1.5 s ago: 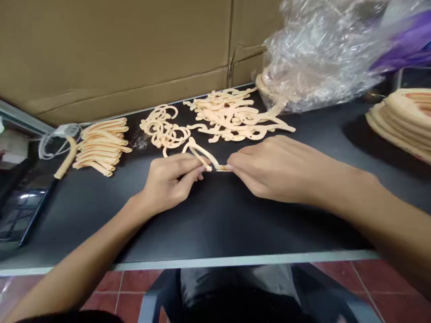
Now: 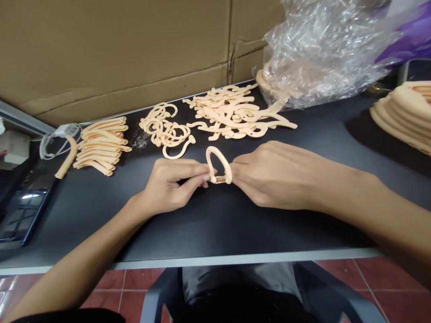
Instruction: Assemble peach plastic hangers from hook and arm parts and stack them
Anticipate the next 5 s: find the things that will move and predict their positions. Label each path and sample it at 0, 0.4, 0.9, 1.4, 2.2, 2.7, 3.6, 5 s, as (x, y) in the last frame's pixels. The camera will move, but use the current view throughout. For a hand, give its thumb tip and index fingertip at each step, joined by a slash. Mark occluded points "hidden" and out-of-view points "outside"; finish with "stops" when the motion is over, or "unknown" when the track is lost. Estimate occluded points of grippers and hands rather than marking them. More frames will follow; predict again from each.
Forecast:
peach plastic hanger hook: (219, 161) (218, 159) (221, 159) (222, 164) (222, 167) (216, 189) (213, 181) (179, 133)
peach slotted hanger arm: (223, 179) (223, 178) (224, 179) (223, 179) (224, 176) (223, 174) (219, 170) (209, 157)
left hand: (210, 176)/(216, 179) (207, 175)/(213, 184) (208, 175)/(214, 187) (206, 177)/(214, 183) (210, 181)/(218, 183) (207, 179)/(220, 177) (203, 174)/(212, 173) (199, 160)/(201, 156)
right hand: (242, 174)/(244, 183) (237, 173)/(239, 180) (240, 173)/(240, 181) (236, 173)/(240, 185) (234, 173)/(242, 184) (240, 171)/(241, 179) (230, 171)/(234, 175) (223, 159)/(227, 162)

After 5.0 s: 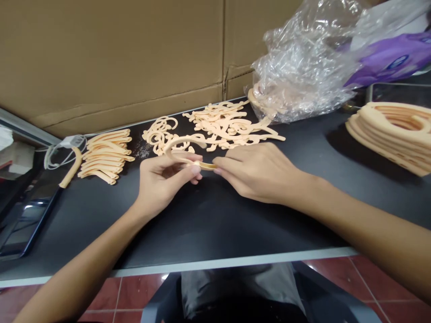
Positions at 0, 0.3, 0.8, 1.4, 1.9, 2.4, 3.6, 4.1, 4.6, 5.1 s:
peach plastic hanger hook: (182, 145) (187, 122) (152, 128) (216, 169) (222, 171) (203, 155) (207, 162) (206, 164) (206, 164) (208, 189)
peach slotted hanger arm: (208, 166) (204, 165) (173, 167) (174, 185) (175, 195) (175, 188) (177, 193) (177, 193) (178, 197) (168, 205)
peach slotted hanger arm: (74, 167) (74, 167) (74, 167) (74, 167) (74, 167) (74, 167) hidden (75, 174) (136, 146) (189, 171)
left hand: (199, 168)/(201, 165) (191, 164)/(204, 151) (192, 169)/(186, 164) (220, 197)/(206, 194) (219, 194)/(209, 191) (214, 186)/(203, 186) (93, 167)/(99, 158) (83, 188)/(85, 185) (124, 159)/(119, 151) (196, 177)/(190, 168)
right hand: (220, 168)/(225, 170) (215, 169)/(211, 168) (236, 143)/(232, 148) (219, 162)/(208, 153) (207, 183)/(193, 171) (218, 181)/(197, 176) (210, 173)/(214, 182) (210, 176)/(213, 183) (211, 173)/(213, 181) (210, 182)/(200, 185)

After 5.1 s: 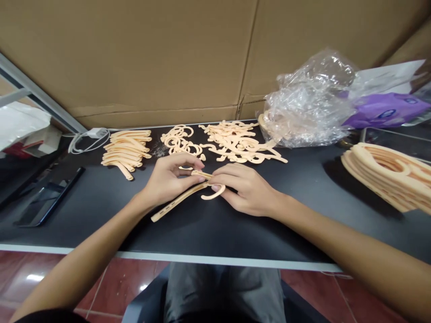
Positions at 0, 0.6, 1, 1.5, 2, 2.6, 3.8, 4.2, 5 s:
peach plastic hanger hook: (215, 191) (220, 188) (221, 183) (215, 174) (212, 167) (210, 170) (210, 195) (207, 192) (214, 175)
peach slotted hanger arm: (179, 199) (187, 198) (184, 210) (192, 193) (182, 189) (182, 189) (186, 192) (185, 191) (191, 192)
peach slotted hanger arm: (200, 173) (209, 170) (209, 173) (203, 176) (224, 177) (221, 191) (223, 189) (216, 185) (239, 194)
left hand: (207, 179)/(202, 170) (207, 187)/(206, 182) (207, 205)/(208, 192) (211, 195)/(211, 197) (208, 184)/(211, 186) (208, 184)/(212, 184) (216, 200)/(217, 197) (212, 195)/(217, 186) (209, 191)/(214, 190)
right hand: (218, 185)/(209, 187) (221, 181)/(211, 180) (220, 182)/(214, 183) (212, 187)/(213, 188) (232, 169)/(219, 158) (226, 183)/(217, 181) (218, 195)/(217, 203) (219, 189)/(217, 196) (221, 192)/(235, 207)

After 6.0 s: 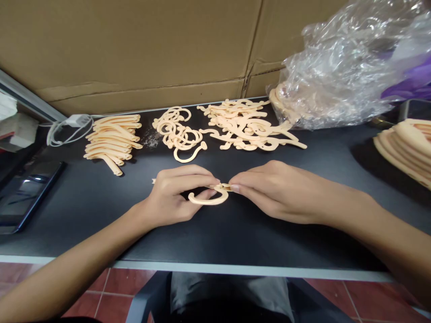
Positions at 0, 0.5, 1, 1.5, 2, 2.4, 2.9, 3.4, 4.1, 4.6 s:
peach plastic hanger hook: (210, 197) (205, 193) (205, 193) (213, 196) (210, 191) (214, 194) (221, 191) (213, 201) (214, 197) (212, 196)
peach slotted hanger arm: (185, 186) (189, 185) (193, 184) (195, 184) (192, 184) (191, 185) (193, 187) (190, 187) (188, 189) (193, 187)
peach slotted hanger arm: (232, 188) (234, 194) (235, 196) (257, 201) (254, 199) (261, 203) (263, 203) (262, 203) (266, 201) (260, 202)
left hand: (215, 189)/(222, 189) (216, 193)/(222, 195) (215, 193)/(224, 197) (219, 201)/(231, 203) (216, 195)/(226, 196) (217, 196)/(229, 199) (221, 201)/(232, 203) (216, 200)/(228, 202) (217, 201)/(227, 200) (220, 199)/(231, 198)
right hand: (235, 188)/(242, 201) (237, 194)/(247, 205) (238, 196)/(250, 210) (236, 196)/(249, 210) (236, 195)/(254, 208) (235, 197)/(251, 210) (237, 199)/(240, 211) (237, 197)/(243, 211) (236, 195)/(250, 212) (235, 205)/(243, 219)

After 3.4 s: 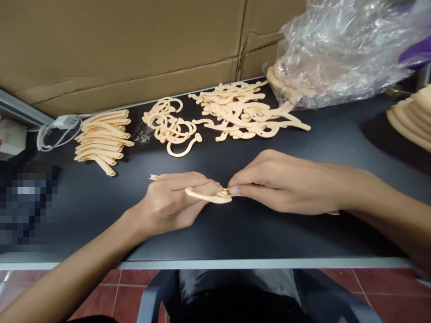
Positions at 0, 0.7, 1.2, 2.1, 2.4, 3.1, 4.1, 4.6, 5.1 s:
peach plastic hanger hook: (209, 196) (210, 191) (208, 191) (201, 200) (198, 185) (208, 174) (194, 143) stops
peach slotted hanger arm: (183, 184) (182, 186) (187, 184) (179, 178) (178, 177) hidden (163, 177) stops
peach slotted hanger arm: (263, 195) (266, 192) (261, 193) (253, 184) (251, 181) (253, 163) (233, 165) (232, 162) (236, 162)
peach notched hanger end piece: hidden hidden hidden hidden hidden hidden hidden (255, 125) (264, 119)
left hand: (213, 194)/(225, 197) (214, 195)/(224, 194) (217, 194)/(229, 192) (208, 187)/(219, 188) (208, 181)/(217, 183) (206, 176)/(214, 174) (197, 165)/(198, 162) stops
right hand: (236, 190)/(243, 203) (234, 188)/(250, 205) (233, 198)/(243, 212) (232, 191)/(230, 193) (229, 186)/(228, 187) (259, 118)/(254, 130) (244, 141)/(246, 145) (247, 131)/(243, 141) (271, 100)/(260, 110)

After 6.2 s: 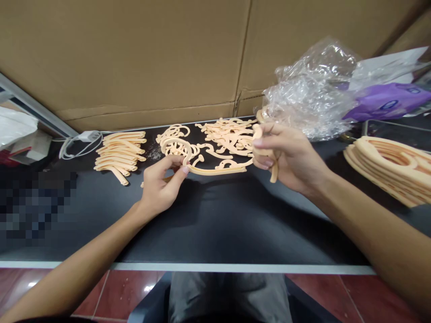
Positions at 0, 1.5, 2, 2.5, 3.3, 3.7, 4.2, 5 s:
peach plastic hanger hook: (179, 148) (163, 162) (165, 157) (158, 167) (161, 160) (163, 156) (162, 158) (165, 154)
peach slotted hanger arm: (164, 179) (150, 190) (150, 189) (147, 183) (148, 183) (149, 182) (148, 181) (148, 186)
peach slotted hanger arm: (219, 171) (202, 183) (201, 179) (202, 181) stops
peach notched hanger end piece: (268, 153) (232, 174) (234, 174) (237, 175) (238, 184) (237, 185) stops
left hand: (189, 169)/(188, 167) (201, 194)/(197, 205) (217, 181)/(216, 182) (212, 182)/(216, 183) (218, 184)/(216, 187) (218, 185)/(217, 188) (218, 185)/(216, 190) (218, 187)/(217, 193)
right hand: (250, 142)/(262, 136) (230, 178)/(231, 184) (228, 178)/(231, 182) (233, 176)/(230, 180) (234, 180)/(232, 189) (235, 182)/(232, 191) (232, 182)/(227, 189) (233, 183)/(230, 192)

